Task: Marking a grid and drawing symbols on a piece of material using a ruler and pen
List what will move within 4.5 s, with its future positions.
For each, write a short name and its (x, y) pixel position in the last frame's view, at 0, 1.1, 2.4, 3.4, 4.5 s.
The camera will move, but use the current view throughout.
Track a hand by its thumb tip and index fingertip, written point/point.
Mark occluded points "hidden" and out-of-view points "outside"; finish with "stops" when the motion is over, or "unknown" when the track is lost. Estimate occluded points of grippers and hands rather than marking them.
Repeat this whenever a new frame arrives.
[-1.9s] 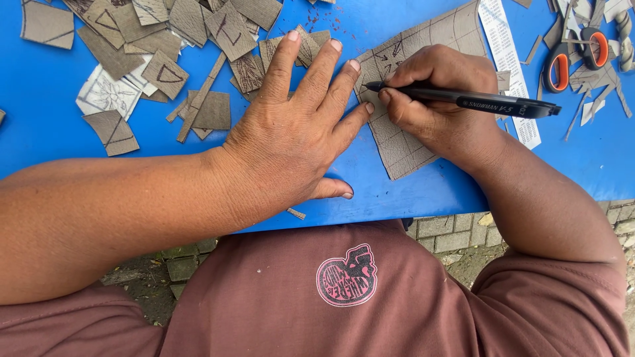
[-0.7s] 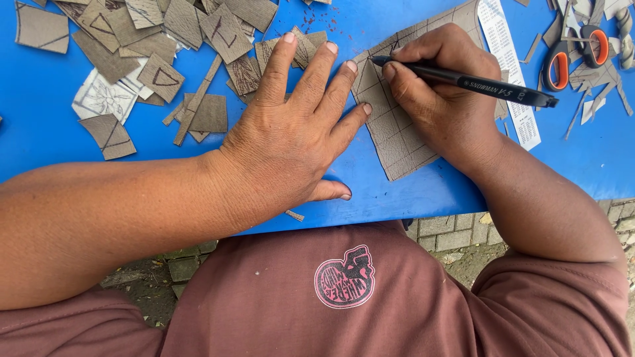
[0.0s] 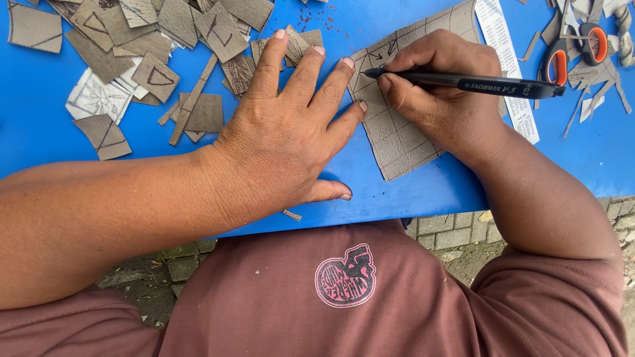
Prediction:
black pen: (464, 82) (480, 78) (539, 56) (477, 70) (481, 62)
grey-brown sheet with drawn grid: (419, 91) (418, 90) (370, 117) (325, 127) (325, 128)
left hand: (343, 196)/(361, 102) (340, 197)/(363, 103) (344, 187)/(332, 136) (353, 218)/(361, 125) (349, 216)/(360, 124)
right hand: (381, 75)/(394, 70) (396, 77)/(405, 79) (439, 49)/(459, 36) (390, 67)/(398, 61) (396, 53)/(406, 48)

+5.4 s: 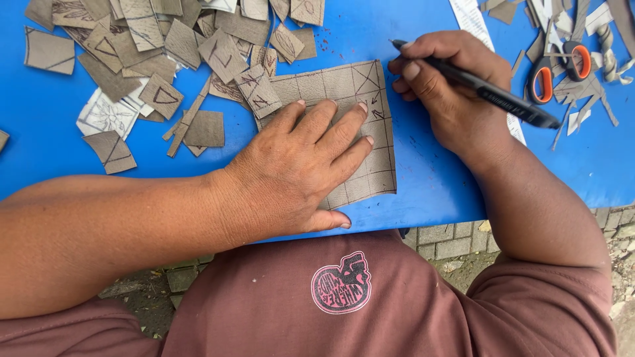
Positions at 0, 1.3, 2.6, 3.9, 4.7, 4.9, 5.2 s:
black pen: (474, 83) (518, 62) (460, 98) (466, 91) (476, 86) (481, 85) (462, 98)
grey-brown sheet with drawn grid: (325, 135) (359, 96) (315, 103) (316, 104) (314, 103) (316, 102) (339, 130)
left hand: (345, 229)/(364, 140) (351, 207)/(349, 190) (332, 239)/(373, 161) (334, 237)/(372, 161) (332, 235)/(373, 161) (331, 235)/(371, 160) (343, 261)/(396, 179)
right hand: (406, 62)/(408, 49) (438, 30)/(458, 10) (380, 98)/(387, 92) (388, 100)/(392, 99) (403, 111)/(401, 110) (403, 111)/(405, 112) (389, 92)/(394, 66)

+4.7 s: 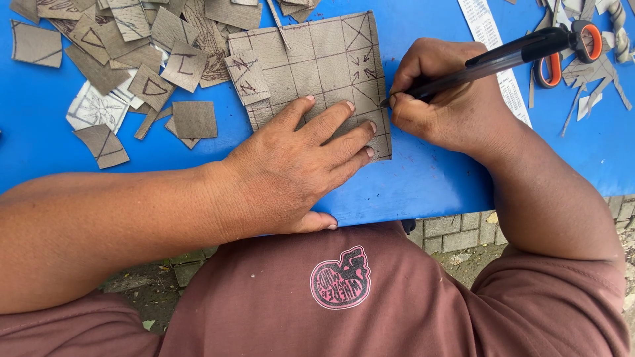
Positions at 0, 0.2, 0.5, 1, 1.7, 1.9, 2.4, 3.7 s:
black pen: (478, 69) (484, 68) (464, 82) (499, 61) (466, 94) (463, 94) (465, 87) (489, 75)
grey-brown sheet with drawn grid: (311, 92) (312, 91) (335, 119) (333, 113) (325, 106) (323, 106) (325, 107) (319, 113)
left hand: (331, 228)/(372, 151) (330, 227)/(370, 150) (343, 253)/(395, 168) (342, 224)/(362, 146) (340, 221)/(370, 132) (340, 221)/(370, 132) (340, 221)/(369, 133) (342, 203)/(364, 128)
right hand: (402, 99)/(401, 98) (403, 98)/(404, 99) (387, 78)/(391, 50) (403, 78)/(406, 65) (389, 100)/(394, 96) (386, 102)/(392, 96) (390, 90)/(396, 87) (407, 60)/(420, 34)

